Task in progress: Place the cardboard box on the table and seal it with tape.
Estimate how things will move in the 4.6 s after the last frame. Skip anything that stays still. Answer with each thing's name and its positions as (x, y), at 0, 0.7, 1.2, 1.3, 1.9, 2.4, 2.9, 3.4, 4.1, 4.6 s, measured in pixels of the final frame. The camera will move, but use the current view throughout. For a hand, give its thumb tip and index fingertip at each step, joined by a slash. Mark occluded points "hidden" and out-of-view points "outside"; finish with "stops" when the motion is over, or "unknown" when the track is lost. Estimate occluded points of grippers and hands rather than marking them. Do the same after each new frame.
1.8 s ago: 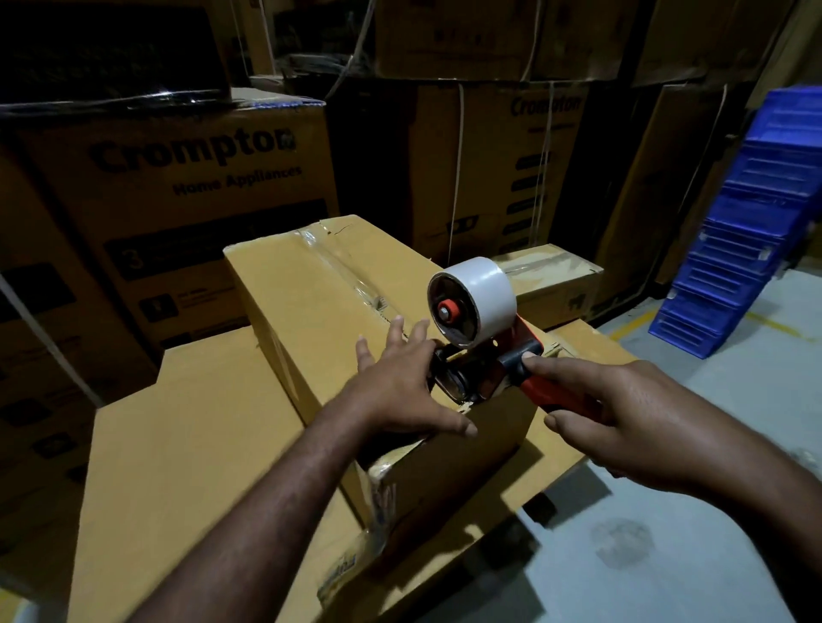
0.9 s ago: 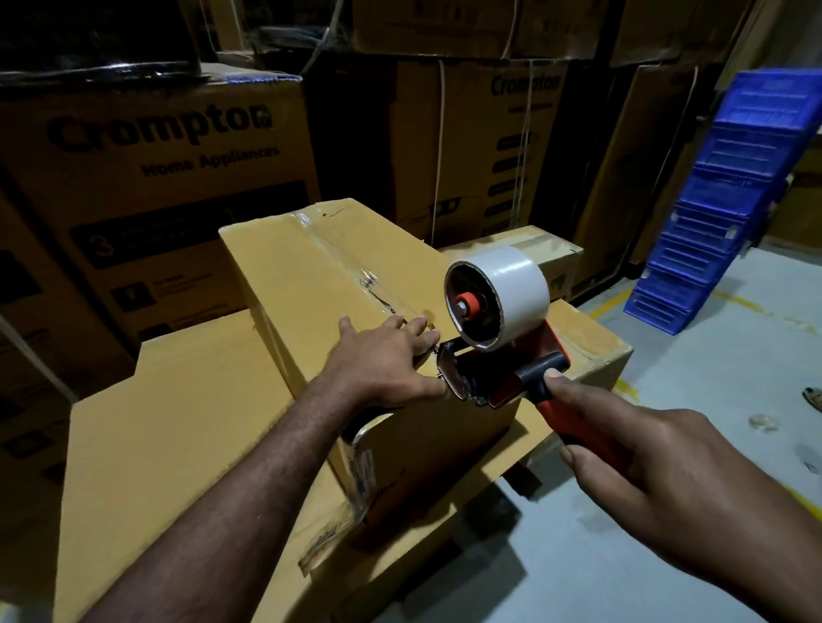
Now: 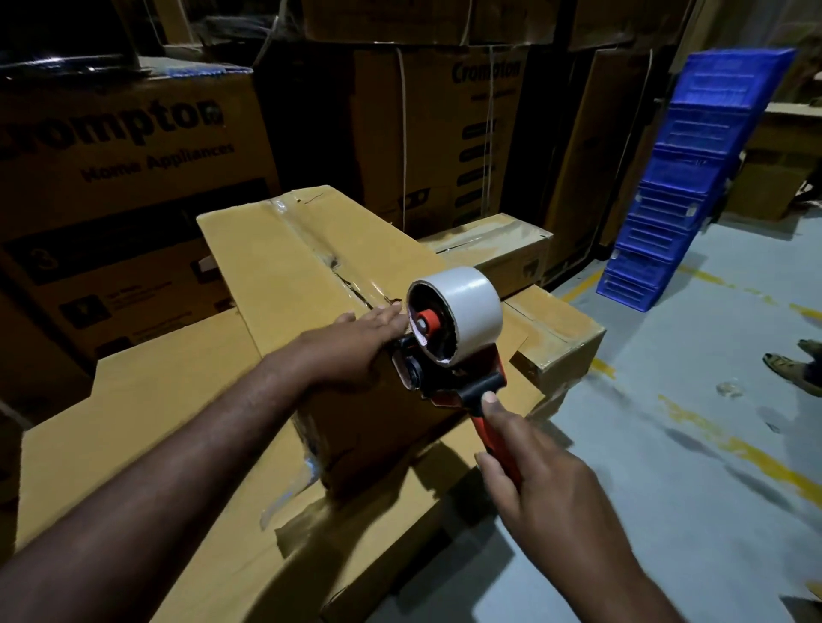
red-handled tape dispenser: (460, 362) (482, 415) (468, 391) (469, 393) (475, 396) (483, 392) (460, 383) (471, 400) (505, 265) (392, 237)
long plain cardboard box: (347, 308) (347, 308) (347, 308) (347, 308) (347, 308) (347, 308) (347, 308) (379, 318) (363, 322) (370, 287)
left hand: (366, 371)/(411, 310) (383, 376)/(416, 311) (430, 382)/(433, 329) (425, 378)/(433, 337) (431, 371)/(436, 331) (436, 369)/(431, 344) (412, 363)/(413, 341) (414, 365)/(424, 325) (389, 363)/(396, 334) (276, 305)/(277, 296)
right hand: (470, 469)/(472, 393) (492, 515)/(501, 446) (477, 503)/(487, 426) (478, 507)/(488, 426) (480, 485)/(488, 421) (489, 477)/(496, 420) (483, 476)/(481, 407) (480, 479)/(485, 425) (519, 352)/(531, 275) (436, 302)/(423, 241)

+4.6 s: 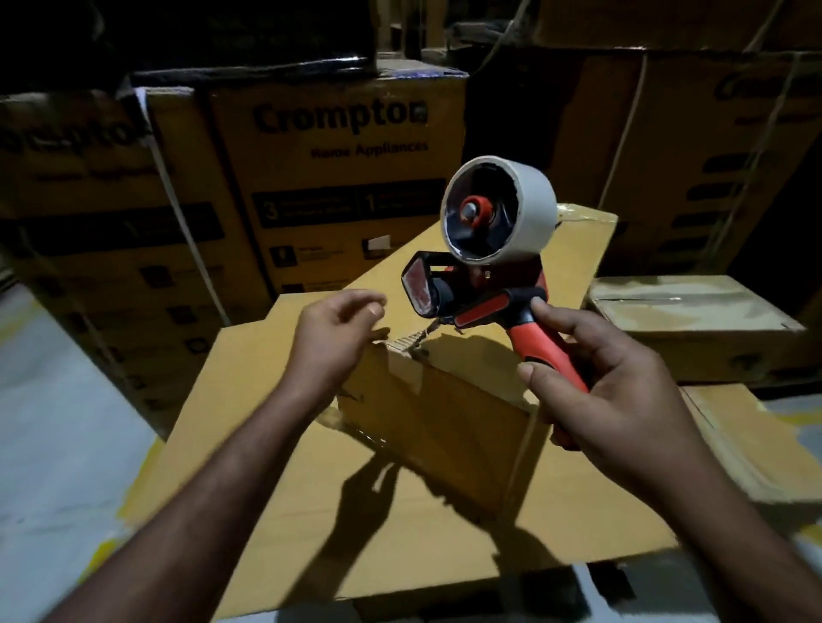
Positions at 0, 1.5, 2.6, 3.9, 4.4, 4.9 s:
red-handled tape dispenser: (498, 283) (404, 301) (387, 288) (367, 285) (375, 293) (427, 332)
left hand: (379, 308)/(384, 300) (311, 304)/(307, 313) (330, 333)/(332, 302) unknown
right hand: (524, 375)/(536, 298) (466, 358)/(442, 301) (432, 346)/(415, 292) (404, 334)/(389, 279) (408, 354)/(395, 287) (461, 413)/(448, 323)

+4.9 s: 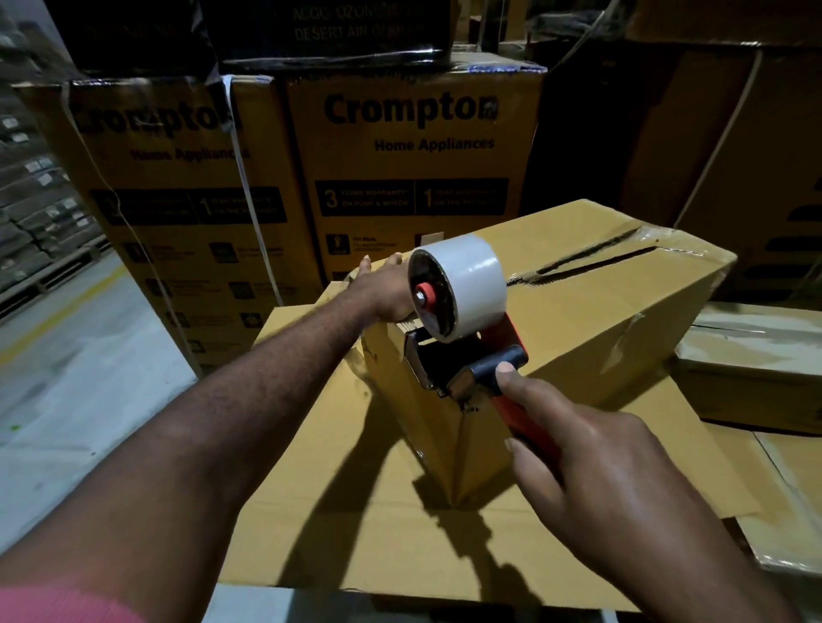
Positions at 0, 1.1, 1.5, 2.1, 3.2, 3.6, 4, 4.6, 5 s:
red-handled tape dispenser: (470, 340) (526, 446) (543, 478) (528, 450) (621, 437) (553, 283) (445, 230) (451, 242) (451, 242)
long plain cardboard box: (533, 321) (533, 321) (533, 321) (533, 321) (524, 324) (547, 353) (552, 334) (531, 332) (531, 332)
left hand: (419, 306)/(419, 259) (459, 315)/(459, 292) (458, 319)/(457, 293) (490, 410)/(501, 376) (466, 395)/(481, 358) (376, 374)/(392, 327) (407, 310)/(378, 275) (365, 243)/(355, 250) (330, 261)/(307, 253)

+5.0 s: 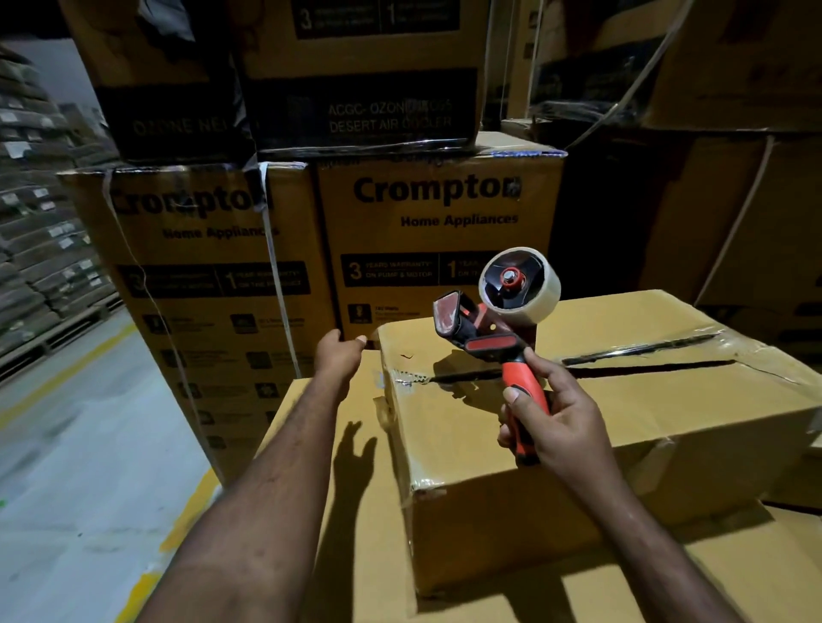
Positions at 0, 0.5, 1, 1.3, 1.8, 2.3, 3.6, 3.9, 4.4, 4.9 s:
red-handled tape dispenser: (505, 334) (513, 340) (507, 336) (511, 337) (519, 346) (621, 353) outside outside (802, 312) (786, 314)
long plain cardboard box: (584, 424) (584, 424) (584, 424) (584, 424) (569, 428) (545, 417) stops
left hand: (362, 340)/(336, 330) (375, 333)/(373, 323) (382, 367)/(398, 369) (455, 438)/(448, 417) (376, 424)/(380, 413) (509, 343)/(508, 341) (756, 307)/(763, 308) (724, 309)/(728, 320) (702, 302)/(699, 301) (667, 306)/(669, 309)
right hand: (512, 394)/(524, 349) (519, 400)/(532, 356) (509, 392)/(525, 351) (509, 390)/(525, 350) (522, 406)/(538, 359) (629, 436)/(652, 376) outside outside (815, 382)/outside (803, 374)/outside

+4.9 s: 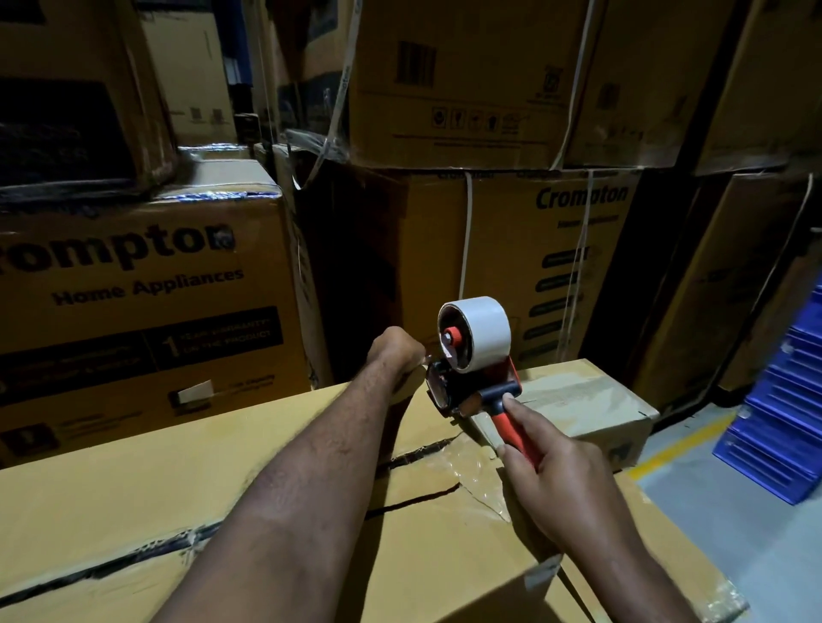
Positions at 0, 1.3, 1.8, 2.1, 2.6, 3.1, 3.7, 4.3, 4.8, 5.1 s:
red-handled tape dispenser: (477, 372) (556, 428) (553, 431) (610, 473) (619, 498) outside outside outside outside outside
left hand: (411, 352)/(413, 356) (443, 363)/(431, 373) (487, 410)/(479, 387) unknown
right hand: (498, 439)/(512, 379) (595, 519)/(594, 438) (592, 520)/(591, 437) (656, 590)/(650, 494) outside/(661, 519) outside outside outside outside outside

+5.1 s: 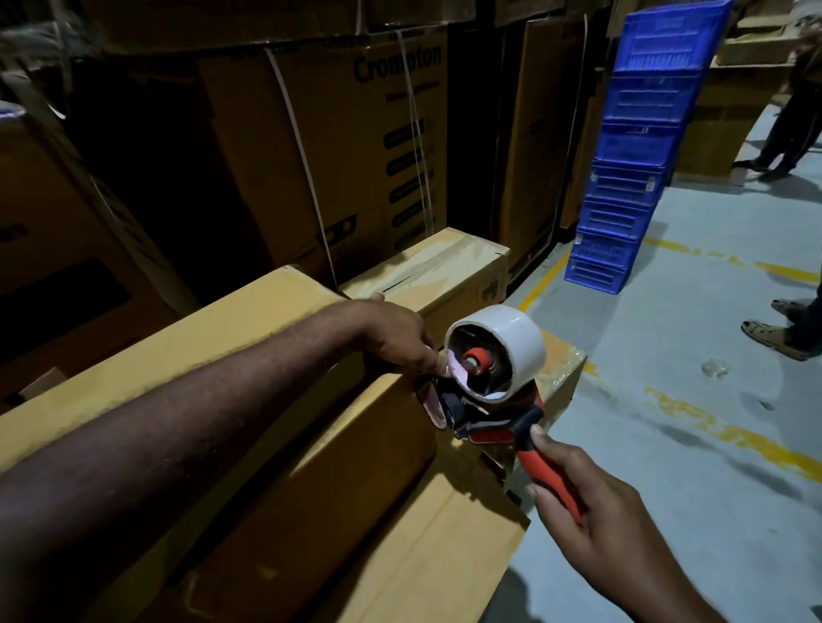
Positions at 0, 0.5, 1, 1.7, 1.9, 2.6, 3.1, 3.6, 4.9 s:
red-handled tape dispenser: (495, 398) (420, 417) (364, 447) (357, 438) stops
left hand: (463, 372)/(430, 361) (382, 386)/(369, 346) (328, 450)/(263, 358) (288, 458)/(271, 368) (256, 421)/(228, 356) (220, 322)/(205, 312) (214, 301)/(206, 303) (212, 312)/(219, 312) outside
right hand: (525, 489)/(525, 428) (425, 469)/(432, 428) (363, 484)/(368, 459) (236, 413)/(236, 355) (250, 401)/(258, 352) (255, 402)/(257, 356) (244, 386)/(252, 405) (234, 362)/(237, 379) (172, 495)/(177, 400)

